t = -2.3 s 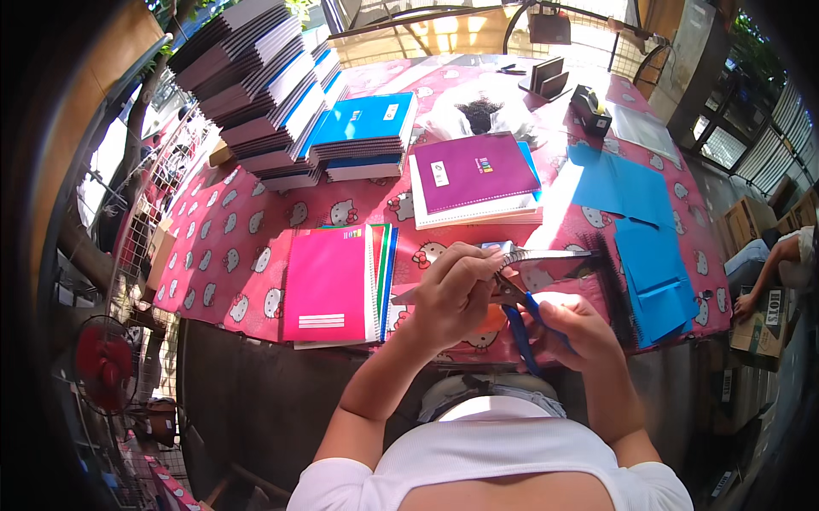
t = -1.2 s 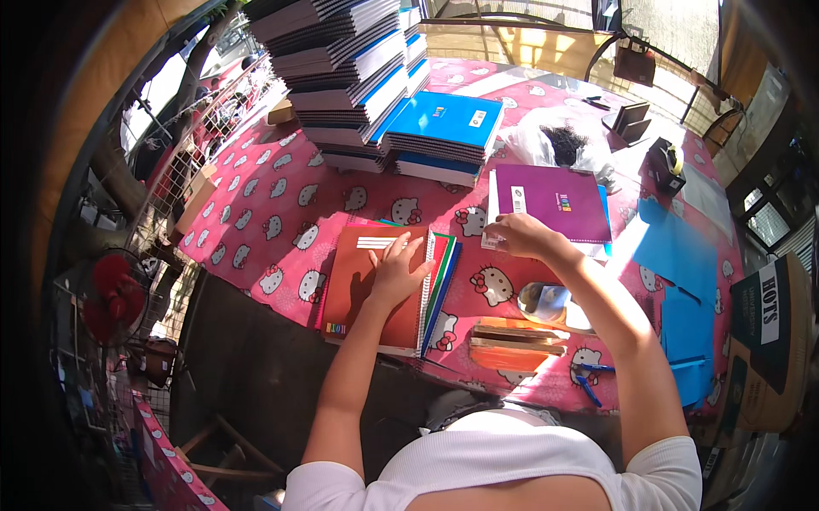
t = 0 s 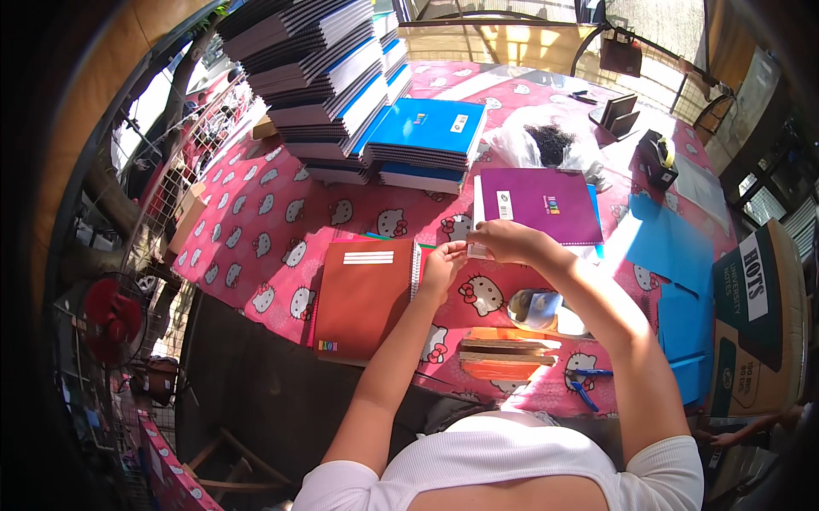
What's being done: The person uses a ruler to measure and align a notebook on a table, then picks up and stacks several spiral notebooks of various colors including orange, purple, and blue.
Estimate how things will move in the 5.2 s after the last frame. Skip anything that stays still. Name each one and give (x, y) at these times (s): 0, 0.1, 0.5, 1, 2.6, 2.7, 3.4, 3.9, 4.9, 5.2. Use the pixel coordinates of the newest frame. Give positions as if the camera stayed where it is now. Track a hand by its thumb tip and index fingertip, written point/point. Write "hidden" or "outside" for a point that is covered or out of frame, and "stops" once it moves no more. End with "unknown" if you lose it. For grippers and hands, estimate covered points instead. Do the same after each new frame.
orange spiral notebook: (486, 248) (486, 248) (486, 245) (488, 245) (617, 442) (622, 442) (614, 404) (633, 409) (601, 421) (592, 419)
black spiral coil: hidden hidden hidden hidden hidden hidden hidden (610, 351) (587, 383) (582, 398)
left hand: (470, 254)/(465, 243) (469, 255)/(464, 242) (462, 253)/(459, 244) (460, 257)/(459, 244) (432, 368)/(422, 334) (436, 363)/(428, 332) (556, 363)/(565, 339) (572, 357)/(573, 345) (563, 390)/(570, 384) (557, 397)/(564, 391)
right hand: (492, 254)/(472, 242) (491, 253)/(470, 242) (486, 258)/(471, 251) (484, 259)/(470, 250) (572, 337)/(576, 320) (578, 336)/(581, 325) (620, 314)/(630, 309) (605, 364)/(613, 348) (595, 387)/(590, 379) (590, 399)/(588, 393)

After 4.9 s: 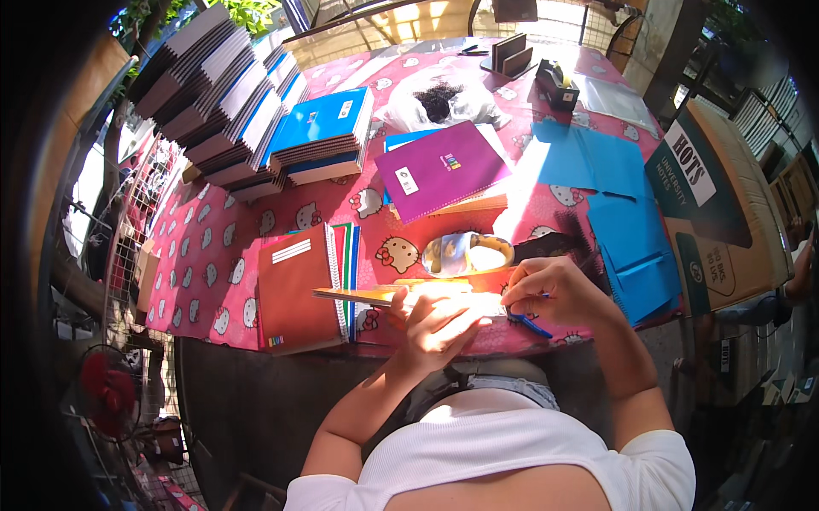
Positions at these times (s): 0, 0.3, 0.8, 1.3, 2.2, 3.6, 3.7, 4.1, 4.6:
orange spiral notebook: (407, 298) (410, 297) (411, 288) (413, 283) (409, 285) (415, 286) (418, 285) (418, 283) (442, 288)
small slipper: (468, 254) (468, 254) (468, 254) (468, 254) (468, 254) (475, 257) (475, 255) (503, 261) (494, 230)
black spiral coil: (505, 304) (505, 321) (506, 299) (512, 288) (500, 283) (491, 288) (498, 289) (489, 287) (475, 278)
left hand: (482, 318)/(484, 308) (480, 326)/(481, 318) (486, 305)/(489, 289) (484, 295)/(481, 273) (479, 299)/(480, 276) (473, 298)/(456, 282) (474, 297)/(457, 280) (469, 298)/(452, 283) (436, 288)/(419, 275)
right hand: (517, 306)/(506, 298) (517, 321)/(508, 313) (526, 301)/(515, 291) (521, 291)/(520, 271) (509, 286)/(512, 273) (495, 272)/(490, 246) (496, 270)/(493, 246) (526, 261)/(528, 250) (506, 259)/(494, 227)

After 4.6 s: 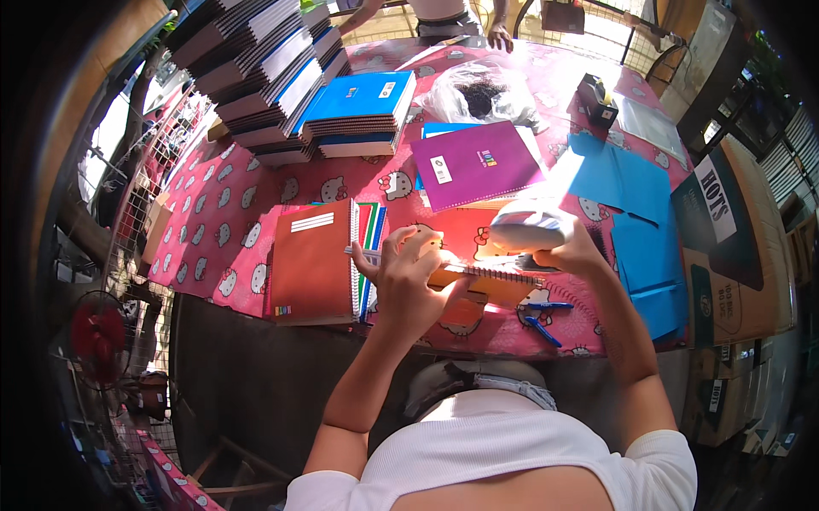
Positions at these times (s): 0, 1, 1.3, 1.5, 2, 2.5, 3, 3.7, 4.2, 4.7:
orange spiral notebook: (467, 280) (467, 274) (461, 274) (465, 276) (458, 276) (467, 261) (505, 253) (438, 221) (311, 261) (311, 261)
blue-handled pliers: (539, 318) (539, 318) (539, 318) (539, 318) (539, 318) (553, 332) (512, 296) (523, 297) (539, 308) (539, 308)
small slipper: (529, 230) (422, 229) (419, 222) (397, 225) (474, 234) (485, 240) stops
black spiral coil: (502, 275) (466, 262) (455, 259) (462, 268) (449, 262) (462, 234) (489, 244) (429, 172) hidden hidden
left hand: (460, 278)/(447, 263) (390, 256)/(375, 236) (374, 259)/(364, 236) (366, 258)/(360, 237) (365, 257)/(364, 242) (393, 229)/(387, 221) (484, 248)/(476, 245) (317, 226)/(313, 237) (267, 276)/(257, 273) (419, 345)/(449, 330)
right hand: (532, 260)/(525, 227) (469, 237)/(455, 214) (468, 232)/(456, 209) (441, 239)/(422, 209) (506, 251)/(504, 224) (547, 342)/(559, 319) (505, 318)/(528, 280) (523, 315)/(532, 289) (474, 363)/(467, 310) (463, 414)/(437, 408)

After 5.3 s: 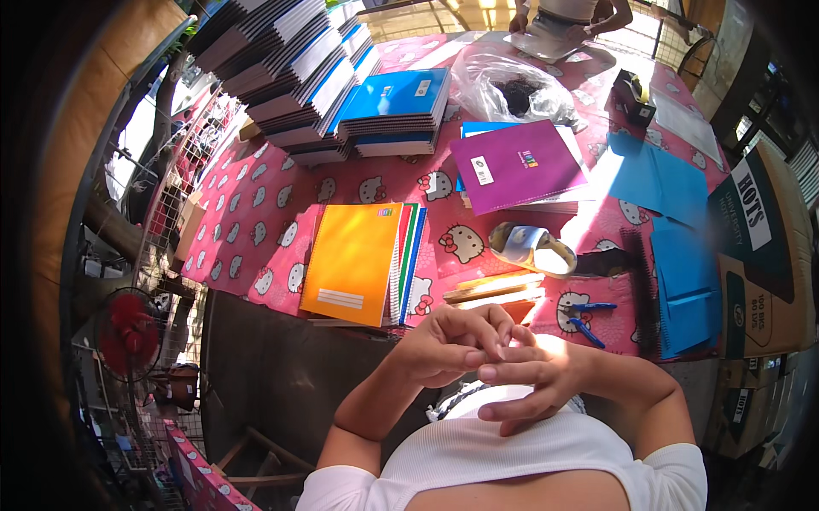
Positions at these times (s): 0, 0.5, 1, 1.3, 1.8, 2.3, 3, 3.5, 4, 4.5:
purple spiral notebook: (517, 166) (517, 166) (517, 166) (511, 158) (484, 225) (524, 274) (501, 276) (517, 280) (527, 269) (520, 273)
black spiral coil: hidden hidden hidden hidden hidden hidden hidden (639, 242) (586, 279) (579, 288)
left hand: (477, 363)/(495, 351) (477, 354)/(497, 331) (503, 308)/(509, 277) (487, 305)/(511, 272) (468, 233)/(460, 221) (443, 272)/(434, 257) (448, 281)/(411, 254) (550, 310)/(561, 273) (554, 288)/(567, 277) (555, 293)/(567, 274)
right hand: (502, 428)/(482, 418) (498, 425)/(479, 412) (508, 213)/(501, 188) (500, 206)/(497, 190) (528, 226)/(516, 194) (570, 284)/(573, 280) (540, 310)/(556, 271) (636, 246)/(647, 248) (598, 293)/(599, 274) (588, 298)/(586, 286)

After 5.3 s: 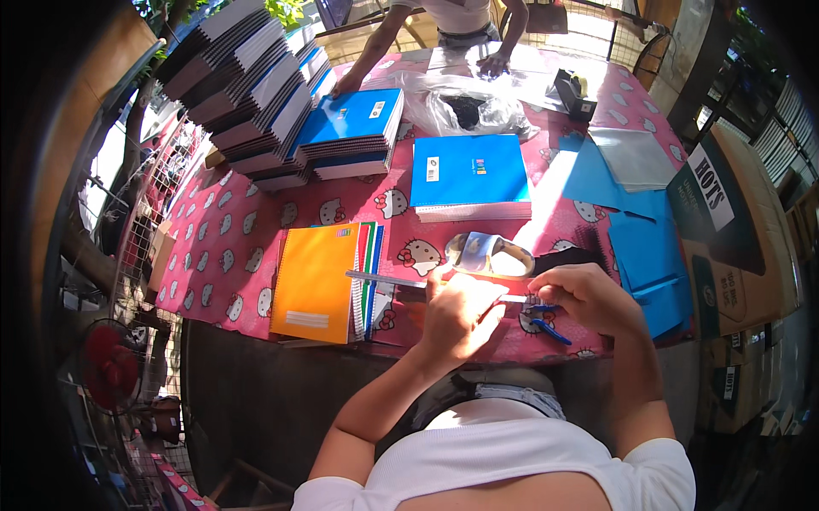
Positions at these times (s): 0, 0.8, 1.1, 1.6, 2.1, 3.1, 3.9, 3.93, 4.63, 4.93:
purple spiral notebook: (435, 289) (452, 276) (466, 283) (461, 287) (463, 285) (459, 278) (494, 262) (494, 261) (277, 276) (319, 292)
blue-handled pliers: (546, 323) (546, 323) (546, 323) (546, 323) (546, 323) (564, 339) (507, 305) (510, 316) (539, 330) (539, 330)
small slipper: (489, 255) (574, 262) (520, 249) (525, 224) (463, 236) (486, 241) stops
black spiral coil: (522, 299) (533, 295) (519, 286) (489, 278) (474, 273) (467, 252) (497, 262) (498, 261) (323, 269) (362, 286)
left hand: (499, 311)/(503, 293) (499, 299)/(492, 272) (474, 290)/(460, 274) (439, 285)/(418, 265) (416, 273)/(388, 252) (383, 245)/(380, 232) (476, 266)/(485, 256) (478, 268)/(485, 259) (297, 177)/(295, 165) (285, 256)/(288, 271)
right hand: (543, 287)/(538, 275) (555, 280)/(547, 255) (535, 260)/(532, 233) (513, 257)/(501, 226) (472, 251)/(460, 220) (559, 348)/(569, 324) (513, 327)/(510, 301) (520, 329)/(510, 307) (465, 308)/(468, 278) (354, 325)/(375, 287)

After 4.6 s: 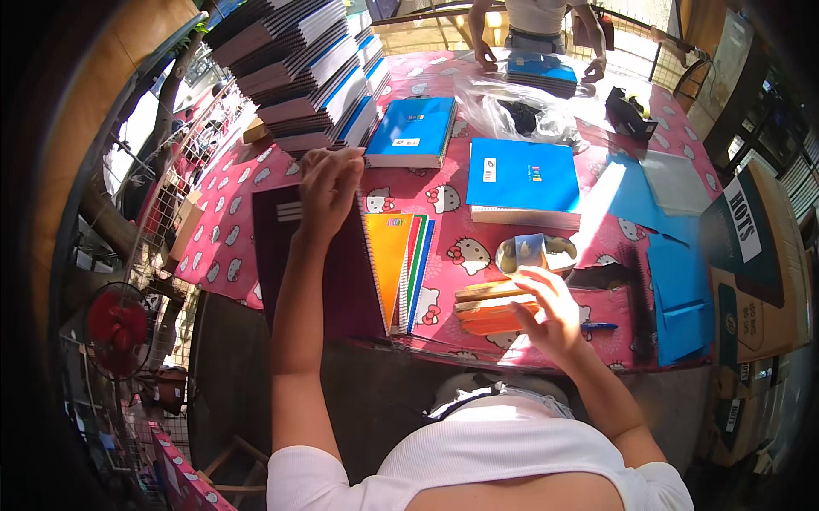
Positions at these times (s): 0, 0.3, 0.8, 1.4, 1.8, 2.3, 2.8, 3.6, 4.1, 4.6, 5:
orange spiral notebook: (388, 262) (388, 262) (365, 222) (357, 253) (438, 370) hidden hidden hidden hidden hidden hidden
purple spiral notebook: (325, 264) (350, 285) (382, 293) (393, 300) (442, 375) (465, 355) (465, 345) (351, 270) stops
light blue notebook: (523, 176) (523, 176) (523, 176) (523, 176) (523, 176) (523, 176) (523, 176) (523, 176) (523, 176) (522, 176) (508, 184)
stack of multicolored spiral notebooks: (413, 272) (413, 272) (382, 278) (402, 242) (462, 352) (484, 336) (482, 330) (353, 276) stops
orange wooden notebook holder: (495, 308) (495, 308) (495, 308) (495, 308) (495, 308) (495, 308) (495, 308) (495, 308) (529, 293) (523, 298) (503, 297)
black spiral coil: (372, 262) (394, 282) (434, 283) (486, 302) hidden hidden hidden (402, 268) stops
left hand: (359, 164)/(357, 152) (320, 245)/(319, 261) (350, 273)/(359, 276) (353, 316)/(352, 265) (421, 296)/(444, 266) (445, 331)/(457, 258) (439, 331)/(462, 271) (334, 253)/(339, 257) (346, 232)/(313, 202) (504, 307)/(530, 280) (485, 233)/(460, 199)
right hand: (513, 312)/(519, 283) (396, 322)/(418, 285) (401, 282)/(414, 277) (443, 329)/(492, 263) (497, 384)/(546, 367) (484, 388)/(538, 367) (483, 384)/(494, 355) (372, 276)/(379, 271) (557, 304)/(561, 273) (522, 212)/(517, 204) (540, 201)/(522, 191)

